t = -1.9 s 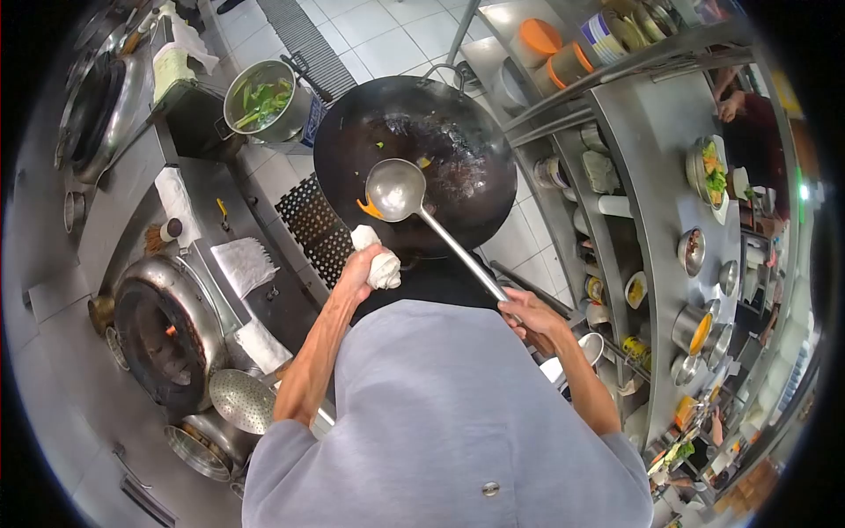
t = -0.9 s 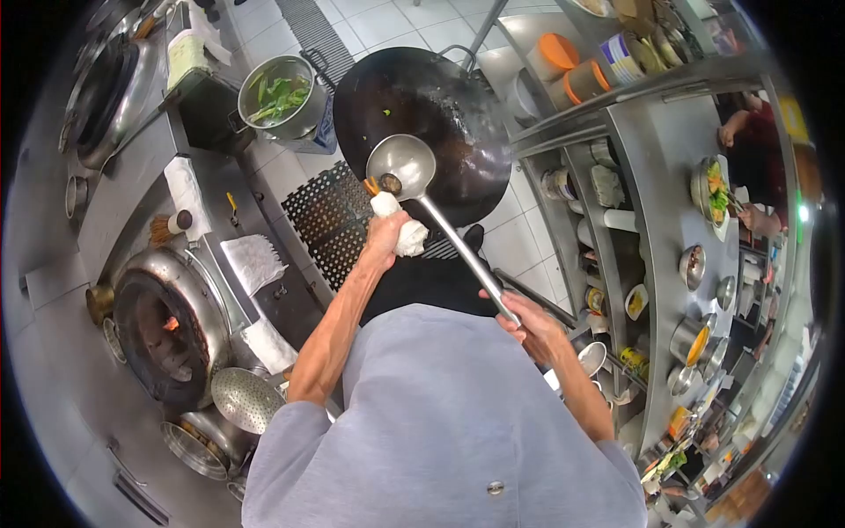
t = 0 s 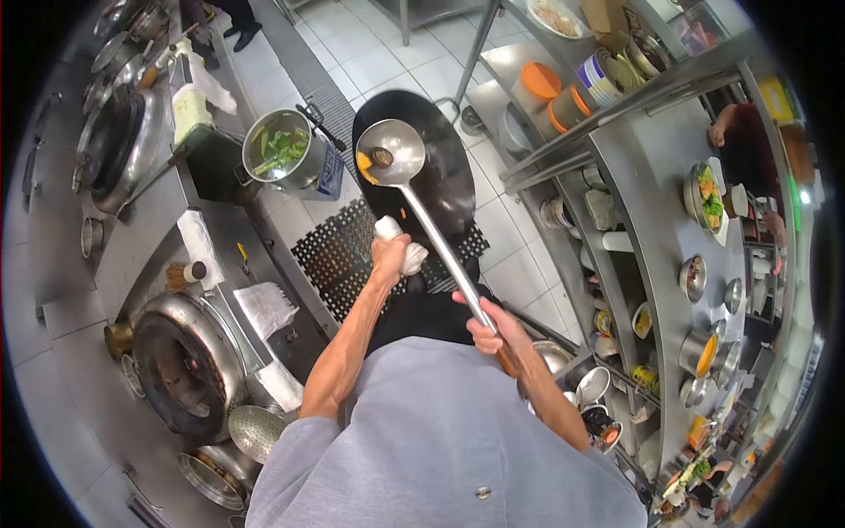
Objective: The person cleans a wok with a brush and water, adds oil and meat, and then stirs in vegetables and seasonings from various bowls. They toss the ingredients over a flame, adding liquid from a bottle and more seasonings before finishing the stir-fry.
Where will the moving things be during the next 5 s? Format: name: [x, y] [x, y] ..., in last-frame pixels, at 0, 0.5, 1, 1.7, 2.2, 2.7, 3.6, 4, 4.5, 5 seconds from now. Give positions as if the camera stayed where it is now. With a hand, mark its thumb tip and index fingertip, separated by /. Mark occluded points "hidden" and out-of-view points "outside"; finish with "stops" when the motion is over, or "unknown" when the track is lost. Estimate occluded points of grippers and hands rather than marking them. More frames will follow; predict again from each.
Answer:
black wok: [417, 172] [434, 203] [384, 186] [168, 299] [162, 372] [166, 374] [172, 383] stops
long steel ladle with wooden handle: [436, 238] [722, 250] [732, 254] [143, 256] [95, 364] [97, 372] [143, 458] [179, 485] [129, 410] [130, 411]
white cloth: [403, 246] [439, 271] [367, 278] [216, 386] [170, 380] [172, 376] [214, 430] [277, 448] [310, 456] [275, 471]
left hand: [410, 228]/[407, 224] [444, 238]/[448, 244] [368, 248]/[363, 260] [202, 375]/[206, 368] [164, 381]/[164, 374] [160, 383]/[166, 374] [195, 424]/[204, 422] [269, 463]/[289, 461] [293, 467]/[307, 468] [262, 477]/[272, 472]
right hand: [482, 297]/[452, 295] [688, 310]/[694, 291] [707, 264]/[711, 256] [211, 278]/[198, 259] [98, 359]/[100, 356] [104, 366]/[105, 364] [149, 456]/[149, 451] [180, 493]/[179, 490] [129, 411]/[127, 405] [123, 396]/[123, 398]

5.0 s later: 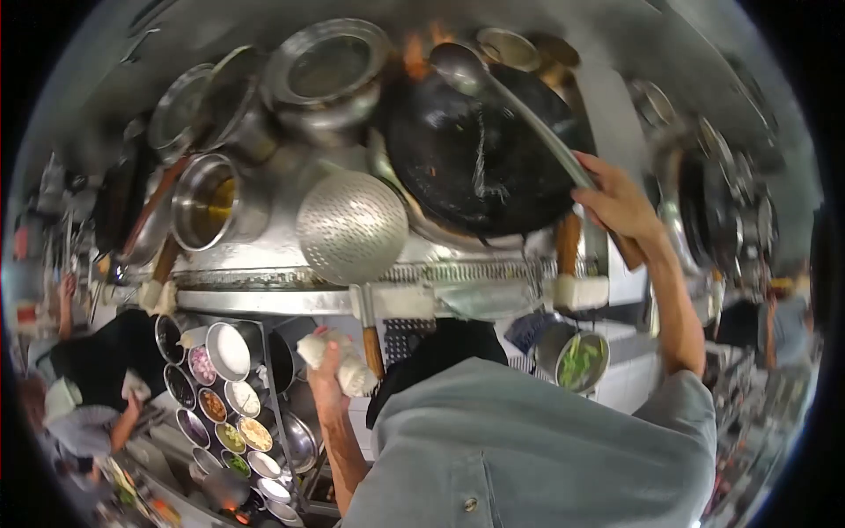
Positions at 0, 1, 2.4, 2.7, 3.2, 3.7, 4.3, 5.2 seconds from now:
long steel ladle with wooden handle: [535, 125] [515, 137] [588, 262] stops
white cloth: [338, 363] [351, 418] [503, 249] [483, 248] [399, 359] [391, 367] [444, 341] [473, 330]
bamboo wok brush: [568, 261] hidden [570, 187] [450, 142] [494, 178] [507, 179] [511, 137] [495, 173]
left hand: [332, 336]/[327, 319] [342, 398]/[345, 386] [513, 215]/[514, 218] [485, 216]/[482, 221] [394, 330]/[405, 326] [382, 342]/[378, 331] [447, 323]/[435, 311] [483, 313]/[477, 310]
right hand: [577, 192]/[565, 155] [528, 172]/[532, 180] [615, 249]/[608, 204] [467, 181]/[465, 162] [510, 206]/[501, 180] [532, 199]/[523, 175] [537, 167]/[529, 146] [531, 212]/[519, 191]

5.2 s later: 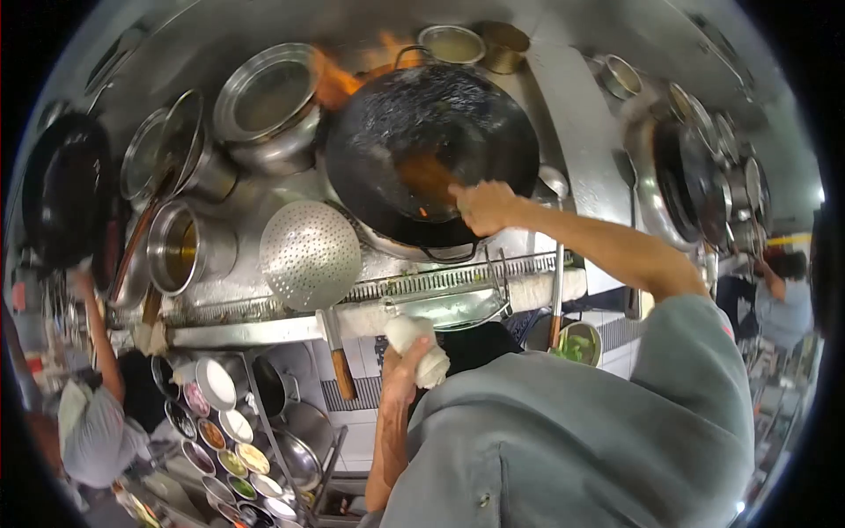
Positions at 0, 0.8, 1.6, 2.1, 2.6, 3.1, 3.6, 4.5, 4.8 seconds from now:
black wok: [432, 156] [424, 154] [440, 169] [445, 148] [457, 123] [420, 175] [440, 154] stops
white cloth: [419, 350] [449, 254] [485, 312] [485, 348] [493, 311] [491, 327] [491, 269] [457, 260] [467, 265]
bamboo wok brush: [436, 181] [456, 121] [540, 190] [489, 262] [483, 242] [569, 236] [567, 96] [507, 90] [489, 192]
left hand: [425, 333]/[424, 329] [443, 218]/[449, 222] [483, 262]/[495, 263] [488, 274]/[494, 278] [487, 284]/[476, 263] [483, 278]/[485, 272] [486, 229]/[495, 236] [459, 229]/[465, 230] [464, 230]/[475, 232]
right hand: [473, 218]/[461, 197] [490, 158]/[476, 139] [566, 239]/[554, 203] [518, 318]/[511, 273] [510, 306]/[504, 268] [584, 271]/[588, 253] [596, 157]/[605, 123] [533, 142]/[526, 115] [529, 211]/[504, 192]

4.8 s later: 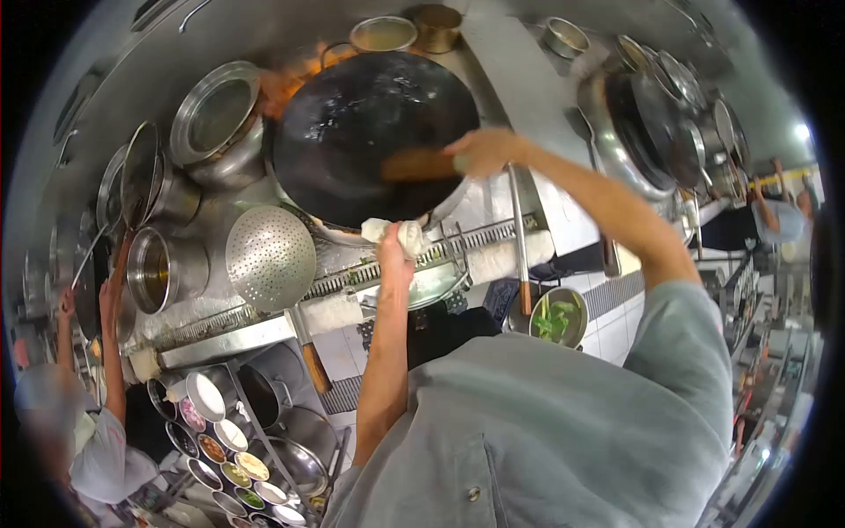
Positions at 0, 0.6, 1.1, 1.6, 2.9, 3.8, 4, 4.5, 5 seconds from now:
black wok: [375, 140] [374, 138] [374, 138] [374, 138] [374, 141] [403, 239] [388, 234] stops
long steel ladle with wooden handle: [518, 224] [518, 224] [527, 215] [474, 130] [343, 179] [491, 299] [456, 317] [454, 406] [449, 487]
white cloth: [397, 236] [371, 268] [341, 313] [330, 308] [338, 314] stops
bamboo wok brush: [425, 165] [489, 224] [501, 213] stops
left hand: [392, 203]/[402, 203] [379, 216]/[386, 232] [361, 285]/[336, 285] [316, 306]/[291, 301] [381, 259]/[362, 238] [474, 446]/[453, 442] outside/[396, 527] outside outside
right hand: [462, 174]/[436, 161] [503, 254]/[514, 231] [522, 246]/[531, 223] [452, 209]/[451, 178] [342, 258]/[339, 224] [493, 380]/[491, 360] [484, 403]/[469, 378] outside outside

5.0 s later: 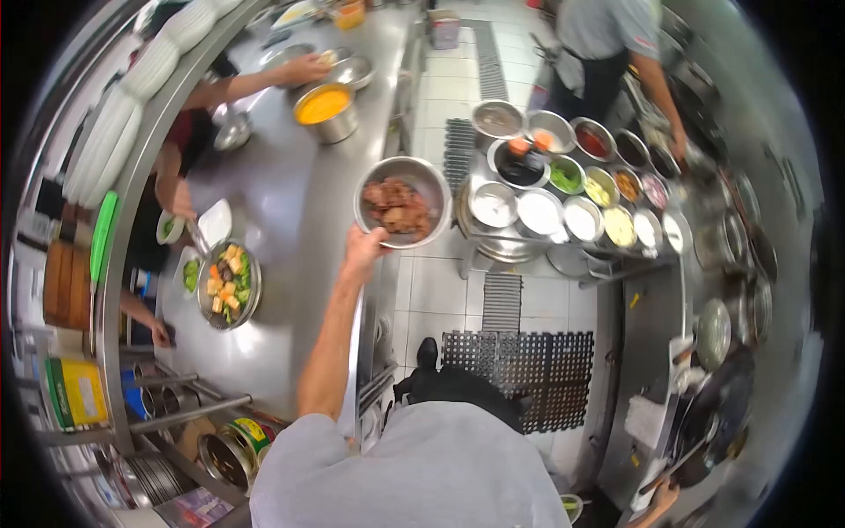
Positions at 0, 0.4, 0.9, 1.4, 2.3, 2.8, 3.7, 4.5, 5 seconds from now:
long steel ladle with wooden handle: [676, 465] [683, 455] [671, 498] [696, 475] [685, 457] stops
small steel bowl: [403, 202] [717, 366] [751, 435] [745, 438] [473, 283] [396, 304] hidden hidden hidden
pile of meat pieces: [397, 207] [696, 334] [692, 425] stops
left hand: [400, 216]/[398, 196] [724, 396]/[730, 379] [751, 445]/[769, 442] [754, 436]/[769, 427] [489, 284]/[491, 284] [410, 256]/[406, 266] [639, 178]/[641, 163] [683, 211]/[681, 207] [740, 321]/[740, 313]
right hand: [675, 454]/[691, 460] [666, 481]/[678, 477] outside [671, 522]/[686, 512] [710, 361]/[708, 357] [655, 176]/[651, 174] [702, 187]/[701, 187] [652, 460]/[649, 463] [622, 481]/[616, 479]

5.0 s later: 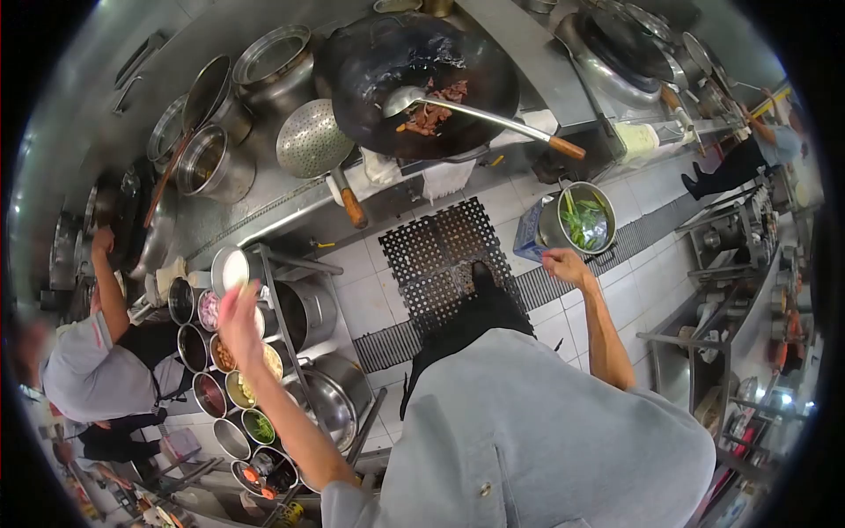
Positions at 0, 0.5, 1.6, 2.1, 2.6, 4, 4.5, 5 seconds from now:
black wok: [425, 92] [425, 92] [396, 46] [397, 48] stops
long steel ladle with wooden handle: [482, 116] [476, 118] [472, 52] [445, 61] [452, 42] [244, 140] [307, 77] [447, 24]
pile of meat pieces: [436, 110] [436, 110] [436, 110] [397, 57] [395, 53] [398, 65] stops
plastic squeeze bottle: hidden hidden hidden hidden hidden [132, 259] [195, 154] [331, 62]
left hand: [248, 265]/[240, 255] [441, 90]/[420, 74] [436, 36]/[422, 46] [431, 39]/[417, 49] [413, 39]/[396, 38] [116, 240]/[110, 253] [192, 129]/[189, 132] [353, 63]/[333, 61]
right hand: [535, 253]/[534, 253] [545, 129]/[542, 108] [496, 56]/[495, 45] [467, 61]/[467, 60] [463, 44]/[466, 42] [238, 137]/[240, 138] [324, 71]/[312, 77] [470, 32]/[463, 25]

